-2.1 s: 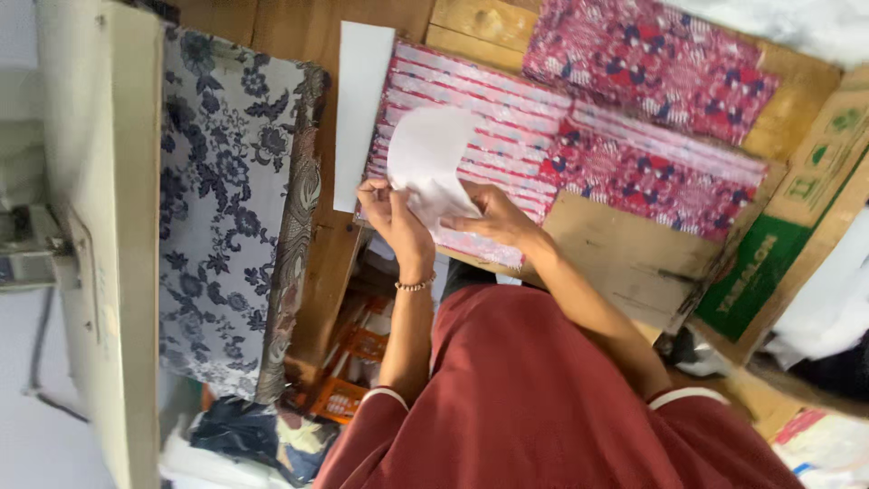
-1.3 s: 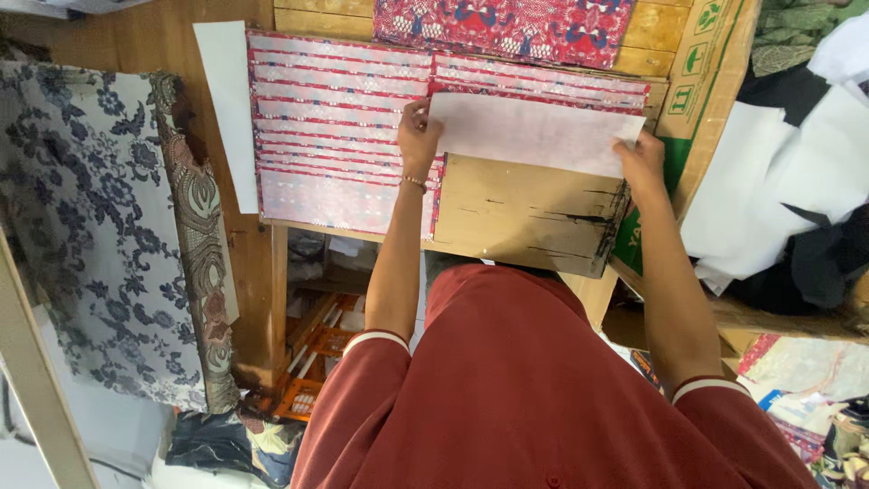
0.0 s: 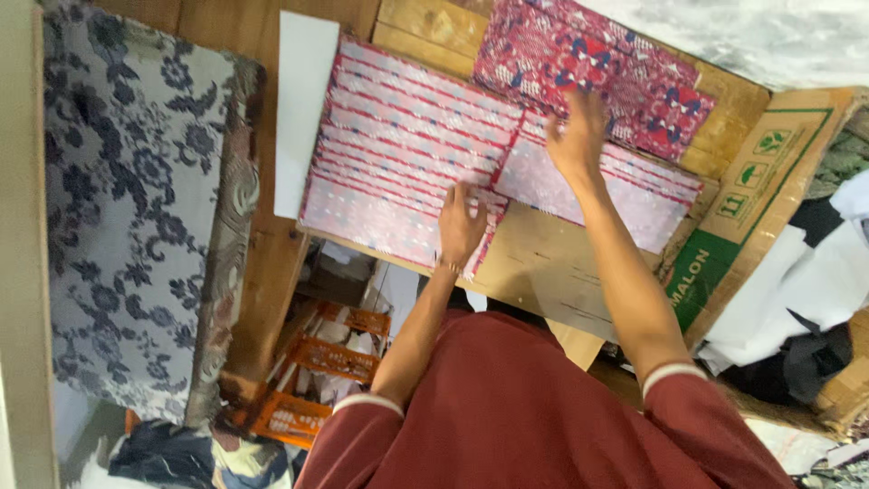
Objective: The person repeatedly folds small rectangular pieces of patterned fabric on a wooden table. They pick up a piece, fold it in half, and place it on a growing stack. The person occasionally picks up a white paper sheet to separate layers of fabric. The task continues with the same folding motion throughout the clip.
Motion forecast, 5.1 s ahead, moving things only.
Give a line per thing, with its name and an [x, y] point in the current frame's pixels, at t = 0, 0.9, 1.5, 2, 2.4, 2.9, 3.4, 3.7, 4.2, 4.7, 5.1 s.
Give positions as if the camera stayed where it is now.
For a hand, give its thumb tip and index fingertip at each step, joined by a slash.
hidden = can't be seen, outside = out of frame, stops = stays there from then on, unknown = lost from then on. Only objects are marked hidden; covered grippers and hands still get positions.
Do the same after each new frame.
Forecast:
red patterned fabric strip: [595, 87] [559, 80] [675, 239] [563, 244] [572, 214] [585, 210] stops
stack of white interfacing strips: [301, 114] [301, 114] [301, 114] [301, 114] [301, 114] [301, 114] [286, 136] [298, 126] [287, 125] [277, 94] [260, 107]
left hand: [481, 202]/[470, 188] [494, 102]/[469, 80] [672, 299]/[691, 278] [511, 208]/[506, 194] [506, 172]/[506, 162] [504, 170]/[496, 157] [333, 150]/[316, 147] [286, 146]/[276, 154] [268, 150]/[265, 158] [254, 136]/[256, 132] [255, 152]/[252, 143]
right hand: [559, 119]/[570, 96] [535, 85]/[539, 78] [654, 264]/[658, 242] [635, 278]/[639, 272] [647, 240]/[655, 233] [662, 231]/[670, 227] [635, 262]/[655, 243] [565, 259]/[584, 239] [548, 241]/[564, 223] [548, 248]/[560, 237] [543, 229]/[553, 216]

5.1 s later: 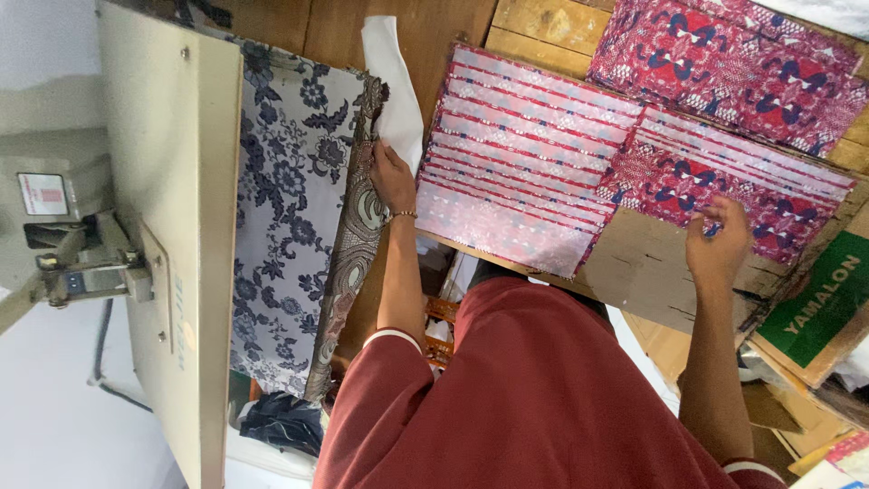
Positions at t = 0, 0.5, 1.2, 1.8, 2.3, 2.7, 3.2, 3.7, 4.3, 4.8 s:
stack of white interfacing strips: [395, 102] [421, 89] [818, 246] outside outside outside outside outside outside outside
left hand: [389, 145]/[385, 138] [417, 112]/[385, 119] [717, 267]/[712, 231] outside outside outside outside outside outside outside
right hand: [698, 218]/[712, 202] [697, 240]/[717, 222] [789, 353]/[823, 294] outside outside outside outside outside outside outside

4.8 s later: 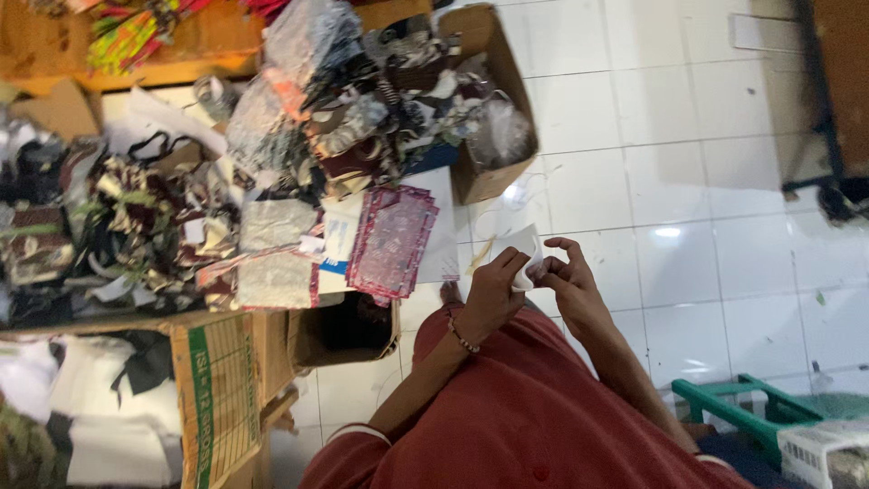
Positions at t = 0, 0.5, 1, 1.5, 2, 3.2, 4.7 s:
stack of white interfacing strips: [520, 255] [515, 170] [602, 78] [559, 43] [638, 24] [608, 66] [605, 86]
left hand: [520, 278]/[524, 257] [531, 171]/[525, 169] [612, 79]/[607, 90] [516, 7]/[508, 2] [635, 35]/[616, 26] [642, 64]/[631, 63] [630, 98]/[616, 92]
right hand: [540, 275]/[546, 243] [593, 93]/[590, 90] [616, 118]/[595, 99] [654, 82]/[631, 82] [669, 13]/outside [639, 68]/outside [742, 11]/outside

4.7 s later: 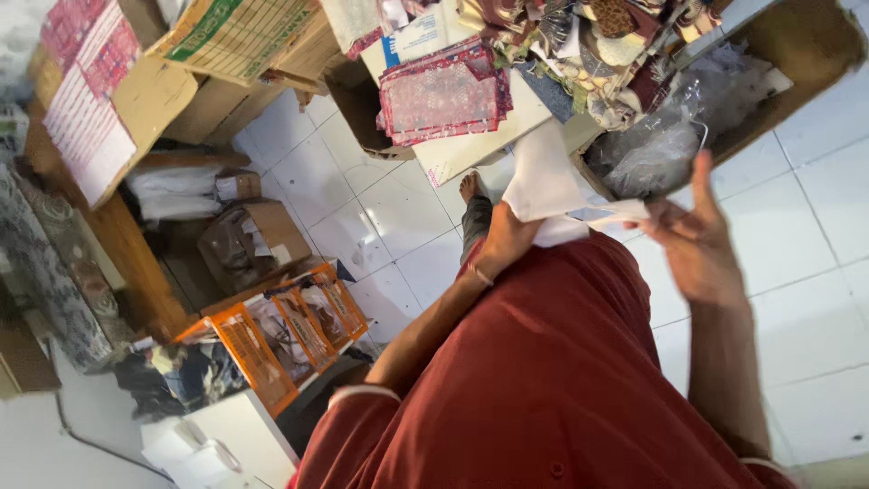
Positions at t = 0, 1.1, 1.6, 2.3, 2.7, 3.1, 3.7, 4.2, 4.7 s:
stack of white interfacing strips: [543, 179] [518, 189] [423, 234] [458, 227] [397, 271] [298, 287] [200, 226] [135, 181] [183, 201]
torn white interfacing strip: [597, 215] [622, 184] [701, 145] hidden hidden hidden hidden hidden hidden
left hand: [548, 207]/[546, 192] [493, 185]/[502, 180] [401, 227]/[411, 221] [445, 235]/[443, 220] [369, 287]/[373, 270] [266, 321]/[274, 310] [196, 288]/[198, 290] [148, 239]/[152, 240] [187, 238]/[201, 242]
right hand: [636, 220]/[666, 153] [699, 174]/[704, 164] [721, 151]/[750, 149] [481, 242]/[477, 213] [397, 292]/[398, 284] [288, 274]/[306, 269] [157, 194]/[149, 186] [99, 149]/[79, 138] [175, 157]/[170, 152]

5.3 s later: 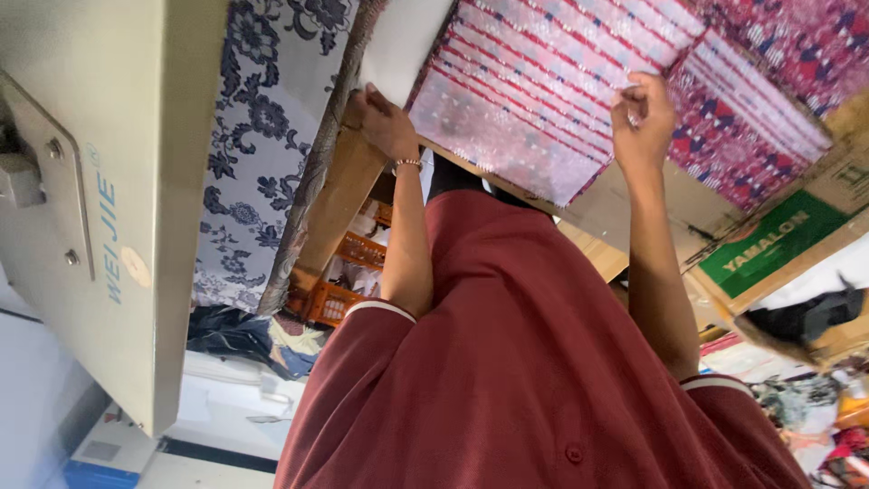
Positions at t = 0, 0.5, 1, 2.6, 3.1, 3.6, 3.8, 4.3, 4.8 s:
stack of white interfacing strips: [405, 41] [396, 12] stops
white interfacing strip: hidden hidden outside [690, 162] [698, 159] [750, 161] [747, 165] [741, 138] [741, 138]
red patterned fabric strip: hidden hidden hidden hidden hidden hidden hidden [798, 53] [765, 10]
left hand: [371, 84]/[373, 92] [423, 87]/[415, 92] [847, 361]/outside unknown
right hand: [617, 98]/[630, 80] [704, 157]/[717, 151] [773, 311]/[828, 273] [737, 180]/[761, 180] [733, 186]/[782, 181] [751, 197]/[805, 192] [716, 182]/[761, 164] [712, 157]/[753, 133] outside

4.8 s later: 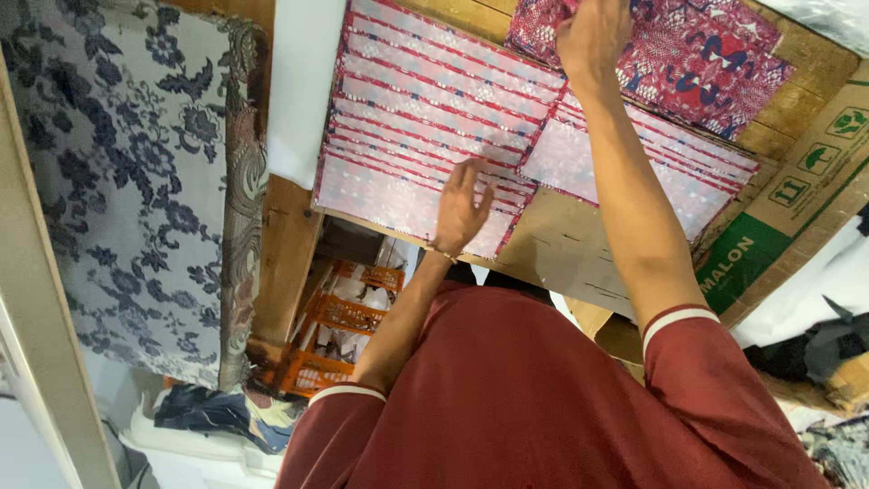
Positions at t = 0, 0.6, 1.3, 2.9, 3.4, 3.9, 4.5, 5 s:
stack of white interfacing strips: [303, 84] [303, 84] [303, 84] [303, 84] [303, 84] [303, 84] [303, 84] [322, 81]
red patterned fabric strip: [652, 61] [645, 57] [797, 246] hidden hidden [646, 208] [607, 173] [607, 173]
left hand: [491, 182]/[482, 158] [556, 70]/[538, 41] [780, 331]/[836, 327] unknown
right hand: [577, 19]/outside [609, 30]/[611, 22] [722, 276]/[731, 236] unknown

